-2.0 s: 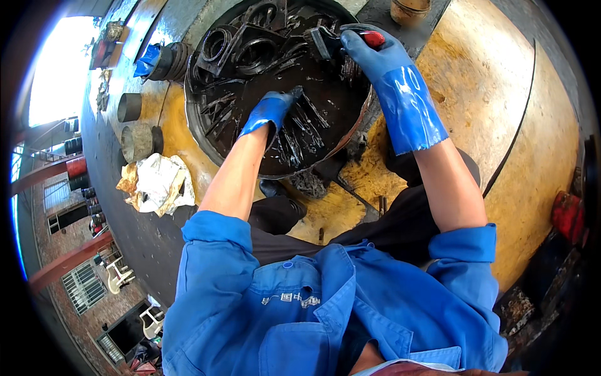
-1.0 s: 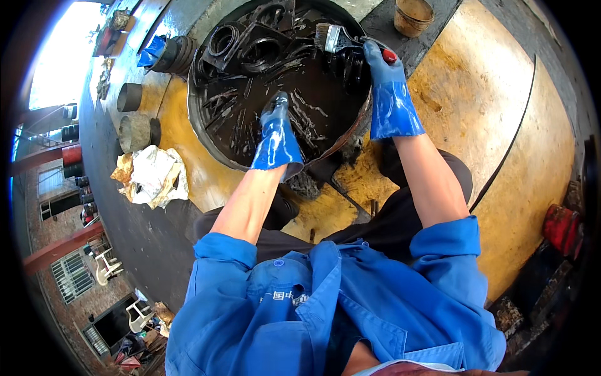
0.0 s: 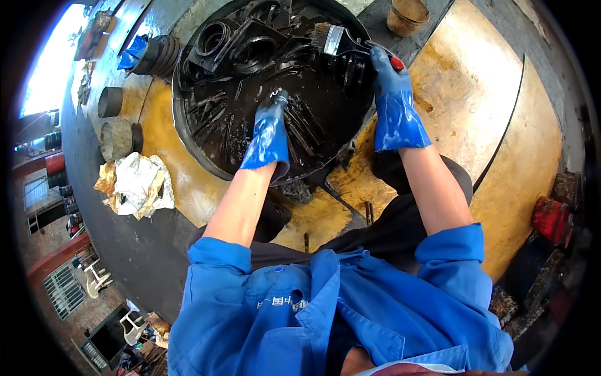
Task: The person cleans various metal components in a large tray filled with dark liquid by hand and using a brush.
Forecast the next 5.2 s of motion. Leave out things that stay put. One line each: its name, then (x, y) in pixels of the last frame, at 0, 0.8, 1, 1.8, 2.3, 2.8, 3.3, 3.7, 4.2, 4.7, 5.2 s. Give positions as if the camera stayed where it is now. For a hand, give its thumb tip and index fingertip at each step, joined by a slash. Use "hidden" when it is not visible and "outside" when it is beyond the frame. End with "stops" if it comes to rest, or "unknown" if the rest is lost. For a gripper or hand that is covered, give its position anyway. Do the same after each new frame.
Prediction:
paintbrush with red-tipped handle: (357, 46) (355, 47) (356, 47) (352, 45) (345, 46) (345, 21) (299, 2) (287, 8) stops
bunch of long metal rods: (300, 124) (301, 119) (301, 119) (301, 119) (301, 119) hidden hidden hidden hidden hidden (269, 159)
left hand: (290, 94)/(283, 92) (286, 88)/(278, 91) (300, 97)/(287, 95) (282, 101)/(262, 93) (236, 124)/(229, 141) (242, 124)/(233, 135) (251, 136)/(231, 141) (243, 127)/(230, 131) (245, 124)/(231, 126) (241, 123)/(228, 128) (254, 125)/(241, 129)
right hand: (377, 52)/(376, 54) (374, 50)/(372, 49) (372, 54)/(370, 53) (370, 46)/(366, 47) (366, 48)/(361, 47) (368, 22)/(363, 21) outside (284, 80)/(284, 69) (284, 138)/(275, 126) (284, 141)/(276, 130) (292, 138)/(290, 132)

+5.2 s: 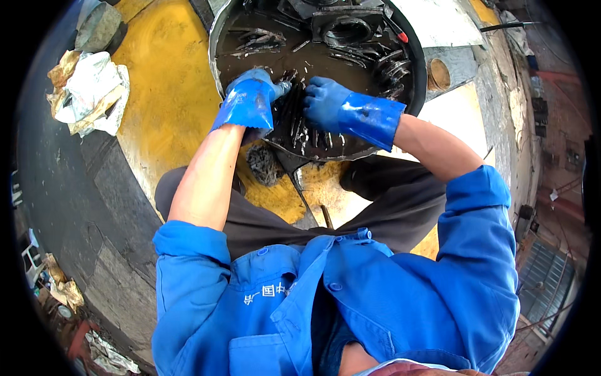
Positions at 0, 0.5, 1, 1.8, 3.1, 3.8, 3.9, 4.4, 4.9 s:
bunch of long metal rods: (302, 127) (322, 126) (327, 125) (329, 114) stops
bunch of thin metal rods: (255, 41) (255, 41) (255, 41) (255, 41) (249, 50) (252, 51) (247, 48) (245, 57) (266, 58)
left hand: (287, 86)/(262, 82) (303, 88)/(277, 87) (305, 92)/(281, 96) (315, 103)/(294, 100) (294, 95)/(284, 103) (261, 64)/(247, 58) (260, 61)/(244, 53) (267, 77)/(249, 73) (296, 94)/(270, 91)
right hand: (316, 118)/(318, 112) (326, 115)/(326, 113) (335, 121)/(333, 116) (297, 63)/(295, 47) (244, 52)/(254, 41) (242, 52)/(249, 39) (241, 52)/(248, 39) (245, 54)/(251, 37) (373, 54)/(377, 41)

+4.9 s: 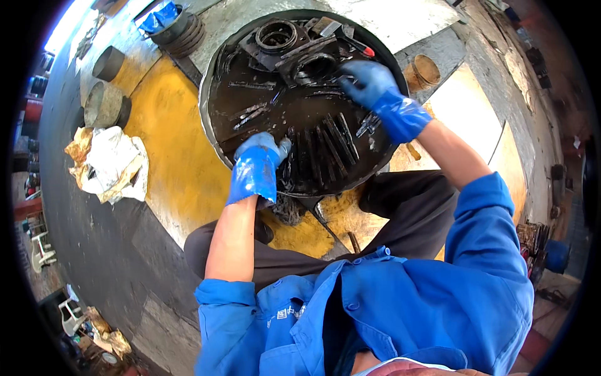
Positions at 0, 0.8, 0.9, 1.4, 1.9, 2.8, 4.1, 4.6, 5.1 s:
bunch of thin metal rods: (251, 115) (251, 115) (251, 115) (251, 115) (251, 115) (251, 115) (236, 100) (222, 91) (211, 92)
left hand: (286, 140)/(264, 143) (240, 100)/(222, 98) (238, 103)/(224, 100) (243, 100)/(229, 103) (242, 104)/(227, 108) (243, 109)/(234, 115) (250, 128)/(245, 119) (235, 110)/(235, 103) (239, 100)/(226, 94)
right hand: (341, 82)/(342, 67) (267, 180)/(268, 174) (266, 182)/(268, 176) (266, 177)/(264, 172) (271, 178)/(270, 174) (260, 116)/(265, 118) (253, 100)/(248, 97) (227, 87)/(225, 81) (261, 128)/(256, 111)

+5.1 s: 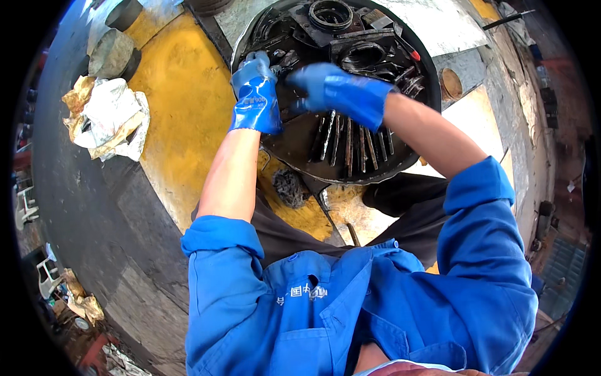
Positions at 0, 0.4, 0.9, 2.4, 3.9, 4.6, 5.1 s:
square metal bearing housing: (364, 55) (364, 55) (364, 55) (356, 51) (377, 38) stops
left hand: (277, 69)/(264, 60) (277, 67)/(260, 57) (277, 67)/(265, 53) (330, 128)/(311, 120) (325, 147)/(311, 130) (286, 126)/(272, 103) (286, 117)/(283, 105)
right hand: (298, 103)/(295, 85) (288, 119)/(280, 109) (289, 103)/(283, 91) (374, 45)/(367, 37) (299, 111)/(288, 107) (298, 114)/(296, 109) (356, 90)/(356, 67)

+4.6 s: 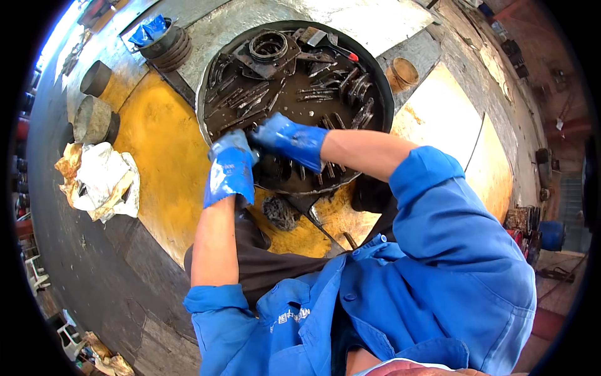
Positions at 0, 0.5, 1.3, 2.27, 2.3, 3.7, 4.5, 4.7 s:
bunch of oily metal bolts: (317, 93) (312, 93) (300, 102) (321, 103) (322, 102) (379, 84) stops
left hand: (255, 154)/(238, 138) (254, 147)/(250, 137) (255, 145)/(251, 137) (284, 126)/(266, 115) (287, 123)/(269, 111) (297, 102)/(295, 112) (303, 98)/(295, 100) (297, 98)/(289, 102)
right hand: (263, 142)/(261, 138) (310, 106)/(305, 85) (311, 113)/(300, 104) (323, 115)/(324, 98) (324, 114)/(325, 98) (341, 100)/(343, 95) (347, 100)/(347, 94) (342, 98)/(342, 92)

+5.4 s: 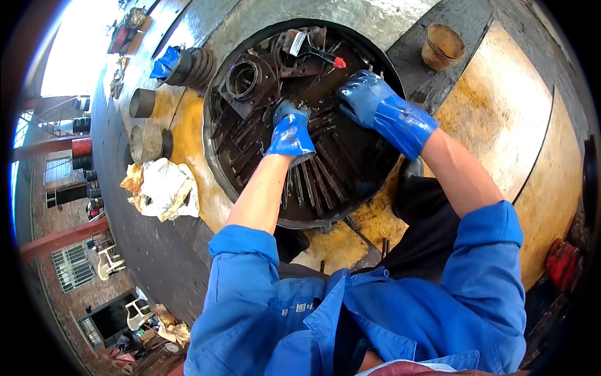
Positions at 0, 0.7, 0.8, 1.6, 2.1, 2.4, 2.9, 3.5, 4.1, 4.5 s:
curved dark metal pieces: hidden (305, 102) (303, 101) (238, 72) (280, 90) (297, 98) (300, 102) (306, 95) (312, 101) (308, 92)
left hand: (306, 108)/(293, 107) (318, 105)/(308, 98) (318, 105)/(306, 98) (246, 82)/(227, 62) (276, 108)/(277, 80) (299, 107)/(301, 92) (303, 102)/(299, 95) (310, 93)/(301, 90) (315, 104)/(310, 96) (307, 91)/(304, 88)

